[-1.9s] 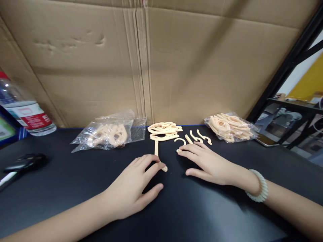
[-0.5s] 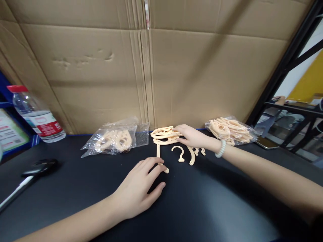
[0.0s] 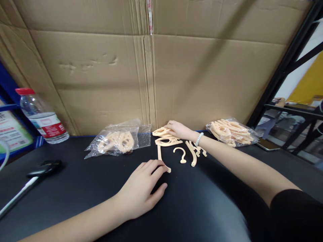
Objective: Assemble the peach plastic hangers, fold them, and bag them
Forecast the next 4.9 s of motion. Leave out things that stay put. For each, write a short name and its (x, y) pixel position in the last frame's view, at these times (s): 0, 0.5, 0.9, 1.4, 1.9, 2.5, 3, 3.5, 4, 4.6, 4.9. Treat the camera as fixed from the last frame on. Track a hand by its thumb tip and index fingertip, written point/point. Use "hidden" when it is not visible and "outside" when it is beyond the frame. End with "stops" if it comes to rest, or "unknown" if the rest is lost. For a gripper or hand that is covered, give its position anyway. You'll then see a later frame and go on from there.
peach folding hanger: (165, 131) (180, 135) (178, 177) (180, 163) (168, 164) (177, 173) (168, 178) (163, 195) (163, 207) (157, 191) (157, 188)
small peach hanger end piece: hidden hidden hidden hidden hidden hidden hidden hidden hidden (233, 140) (208, 151)
left hand: (163, 183)/(171, 174) (160, 171)/(162, 161) (170, 176)/(171, 166) (167, 171)/(162, 170) (162, 167)/(162, 165) (165, 172)/(175, 172) (168, 166)/(178, 174) (175, 180)/(173, 188) (175, 184)/(173, 196) (171, 168)/(169, 183) (167, 162)/(169, 172)
right hand: (167, 131)/(162, 129) (186, 137)/(180, 133) (189, 169)/(178, 168) (191, 163)/(183, 148) (193, 153)/(195, 157) (187, 164)/(192, 161) (186, 168)/(183, 171) (184, 175)/(179, 177) (184, 190)/(182, 194) (212, 150)/(205, 152) (208, 153)/(201, 150)

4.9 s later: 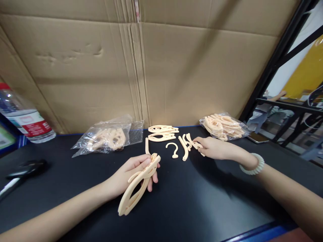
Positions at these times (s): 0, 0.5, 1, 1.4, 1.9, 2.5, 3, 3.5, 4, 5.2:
peach folding hanger: (139, 185) (147, 174) (147, 176) (149, 176) (156, 176) (155, 171) (150, 166) stops
curved peach hanger arm: (185, 148) (185, 148) (185, 148) (185, 148) (185, 148) (185, 148) (185, 148) (180, 144) stops
curved peach hanger arm: hidden hidden hidden hidden hidden hidden (191, 155) (193, 139) (194, 146) (182, 141)
left hand: (155, 158)/(158, 168) (151, 152)/(154, 154) (151, 154)/(155, 153) (155, 156)/(155, 149) (156, 160)/(157, 151) (159, 165)/(154, 174) (155, 157)/(150, 170) stops
right hand: (199, 148)/(192, 145) (194, 152)/(189, 147) (189, 147)/(187, 145) (173, 175)/(163, 170) (166, 191)/(169, 189) (169, 177)/(175, 178) (176, 172)/(174, 172) (187, 159)/(182, 159) (198, 149)/(204, 147) (182, 159)/(176, 156)

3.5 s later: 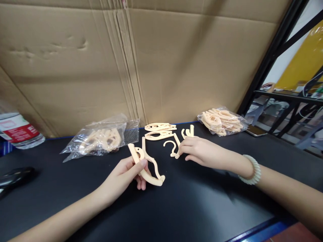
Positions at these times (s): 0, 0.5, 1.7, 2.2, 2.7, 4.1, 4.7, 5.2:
peach folding hanger: (146, 167) (146, 167) (147, 168) (146, 168) (148, 168) (148, 165) (157, 180) (143, 191)
curved peach hanger arm: (191, 136) (192, 144) (180, 139) (181, 135) (183, 142) stops
left hand: (151, 159)/(148, 174) (151, 161)/(148, 174) (151, 161)/(148, 174) (151, 161)/(148, 175) (153, 162)/(149, 173) (150, 163)/(153, 161) (152, 180)/(159, 177) (152, 176)/(147, 187)
right hand: (185, 158)/(181, 158) (196, 146)/(203, 144) (181, 158)/(174, 155) (183, 150)/(184, 152) (177, 162)/(170, 155) (171, 156)/(173, 150) (164, 180)/(168, 196) (173, 191)/(174, 199)

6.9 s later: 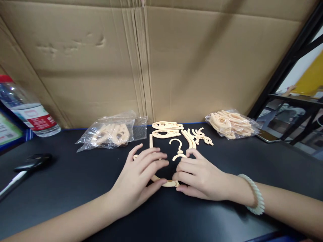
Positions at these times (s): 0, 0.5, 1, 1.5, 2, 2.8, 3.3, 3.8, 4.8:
peach folding hanger: (159, 180) (166, 180) (152, 172) (146, 164) (144, 144) (145, 142) (147, 143) (156, 150) (152, 148)
curved peach hanger arm: (151, 143) (151, 143) (151, 143) (151, 143) (158, 144) (157, 143) (155, 146) (159, 149) (157, 148)
peach hanger hook: hidden hidden hidden (185, 165) (186, 147) (179, 145) stops
left hand: (162, 171)/(166, 162) (165, 179)/(170, 179) (163, 177)/(162, 189) (160, 183)/(166, 189) (148, 161)/(153, 157) (156, 170)/(164, 150) (156, 171)/(165, 157) (154, 170)/(165, 164) (153, 168)/(165, 165)
right hand: (178, 185)/(177, 181) (178, 180)/(177, 177) (173, 190)/(177, 185) (176, 172)/(175, 174) (184, 153)/(180, 154) (184, 157)/(176, 155) (184, 152)/(177, 152) (185, 150)/(176, 147) (204, 144)/(195, 139)

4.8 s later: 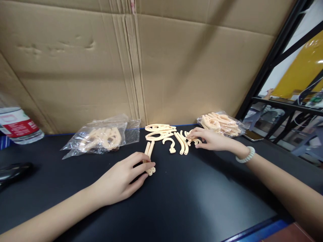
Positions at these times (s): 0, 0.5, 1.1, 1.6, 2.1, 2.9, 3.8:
peach folding hanger: (159, 136) (159, 136) (159, 136) (156, 137) (154, 124) (164, 174) (165, 167)
small peach hanger end piece: (193, 134) (198, 139) hidden hidden hidden (195, 134) (195, 134)
left hand: (145, 172)/(157, 168) (145, 172)/(158, 168) (146, 173)/(157, 170) (143, 179)/(156, 177) (144, 179)/(155, 177) (157, 171)/(163, 165) (164, 180)/(158, 179)
right hand: (195, 146)/(187, 141) (197, 146)/(194, 143) (187, 137)/(184, 134) (156, 140)/(152, 135) (151, 131)/(149, 123) (172, 174)/(159, 171) (175, 166)/(170, 145)

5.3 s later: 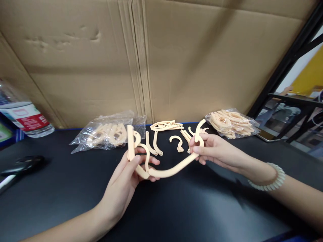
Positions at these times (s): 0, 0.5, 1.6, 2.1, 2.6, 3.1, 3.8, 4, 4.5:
peach folding hanger: (159, 168) (160, 187) (158, 204) (158, 204) (157, 208) (156, 214) (146, 200) (146, 200) (144, 184)
small peach hanger end piece: hidden hidden hidden hidden hidden hidden (210, 119) (212, 123) (198, 135)
left hand: (143, 153)/(146, 152) (166, 169)/(175, 171) (166, 182)/(171, 188) (166, 185)/(158, 199) (164, 188)/(157, 203) (167, 193)/(158, 209) (164, 175)/(160, 192) (164, 174)/(160, 192) (159, 163)/(161, 160)
right hand: (192, 150)/(191, 146) (181, 167)/(182, 163) (184, 180)/(177, 182) (182, 187)/(183, 192) (185, 210)/(190, 207) (187, 222)/(196, 216) (211, 131)/(205, 120) (212, 133)/(208, 124) (196, 150)/(189, 147)

